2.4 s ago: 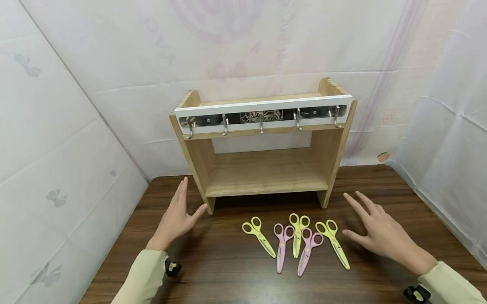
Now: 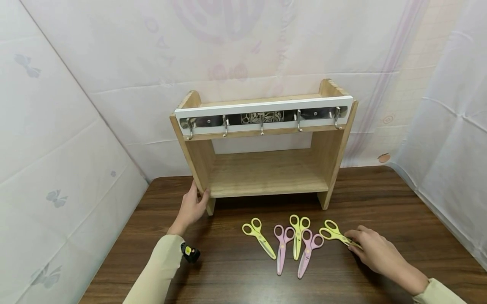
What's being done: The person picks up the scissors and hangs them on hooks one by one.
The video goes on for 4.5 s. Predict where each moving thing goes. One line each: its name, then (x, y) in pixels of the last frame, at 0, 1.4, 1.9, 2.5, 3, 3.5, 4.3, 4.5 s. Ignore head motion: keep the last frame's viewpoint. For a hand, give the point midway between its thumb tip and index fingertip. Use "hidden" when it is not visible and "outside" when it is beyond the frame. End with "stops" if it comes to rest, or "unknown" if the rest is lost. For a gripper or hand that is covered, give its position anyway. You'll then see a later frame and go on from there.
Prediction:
yellow craft scissors: (339, 236) (343, 179) (341, 148) (336, 146) (334, 146) stops
right hand: (341, 245) (350, 186) (343, 159) (335, 157) (332, 156) (328, 159) (328, 159) (332, 163)

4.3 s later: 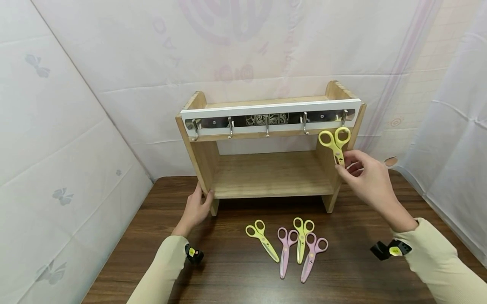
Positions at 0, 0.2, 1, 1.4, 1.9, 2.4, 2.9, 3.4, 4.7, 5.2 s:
pink craft scissors: (312, 253) (312, 253) (312, 253) (311, 255) (311, 255) (316, 255) (320, 248) (325, 246) (327, 226) (323, 198)
right hand: (334, 162) (338, 166) (315, 228) (304, 251) (302, 255) (305, 260) (313, 254) (327, 251) (334, 232) (330, 203)

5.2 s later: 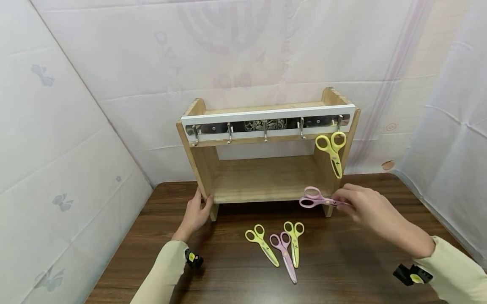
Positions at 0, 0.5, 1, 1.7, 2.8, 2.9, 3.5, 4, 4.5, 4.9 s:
pink craft scissors: (321, 200) (314, 173) (307, 154) (302, 154) stops
right hand: (328, 206) (321, 184) (309, 168) (302, 168) (298, 175) (298, 175) (298, 175) (300, 179) (301, 201) (290, 225)

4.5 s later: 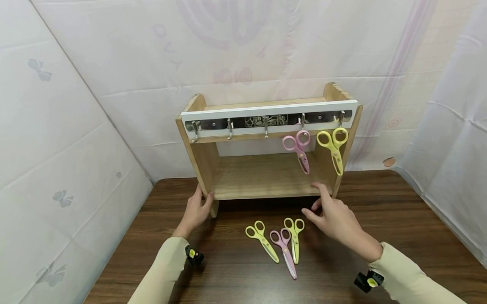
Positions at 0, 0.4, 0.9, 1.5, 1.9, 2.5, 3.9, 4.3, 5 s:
yellow craft scissors: (294, 236) (294, 236) (294, 237) (295, 237) (297, 237) (308, 233) (310, 234) (310, 222) (295, 191)
right hand: (302, 198) (290, 222) (284, 236) (286, 244) (290, 245) (313, 246) (319, 247) (322, 231) (308, 197)

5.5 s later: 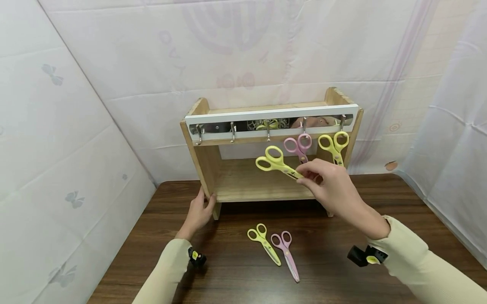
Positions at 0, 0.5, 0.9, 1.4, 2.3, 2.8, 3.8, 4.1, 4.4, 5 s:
yellow craft scissors: (281, 165) (272, 158) (271, 158) (269, 157) stops
right hand: (292, 179) (280, 175) (278, 176) (274, 177) (269, 176) (269, 176) (274, 239) (274, 252) (277, 256) (283, 254)

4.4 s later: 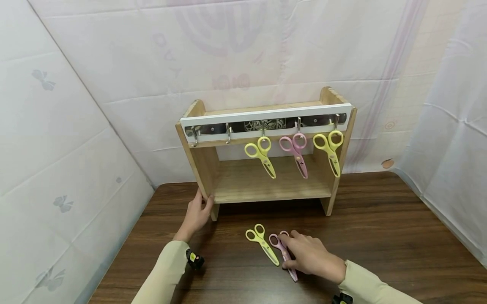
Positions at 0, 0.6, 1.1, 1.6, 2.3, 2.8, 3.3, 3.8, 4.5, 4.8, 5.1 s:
pink craft scissors: (285, 252) (286, 248) (290, 244) (290, 242) (290, 242) (289, 238) (285, 216) (270, 193) (241, 168) (232, 161) (228, 159)
right hand: (275, 256) (280, 253) (288, 248) (290, 250) (293, 251) (294, 244) (288, 222) (273, 199) (243, 180) (234, 175) (230, 175)

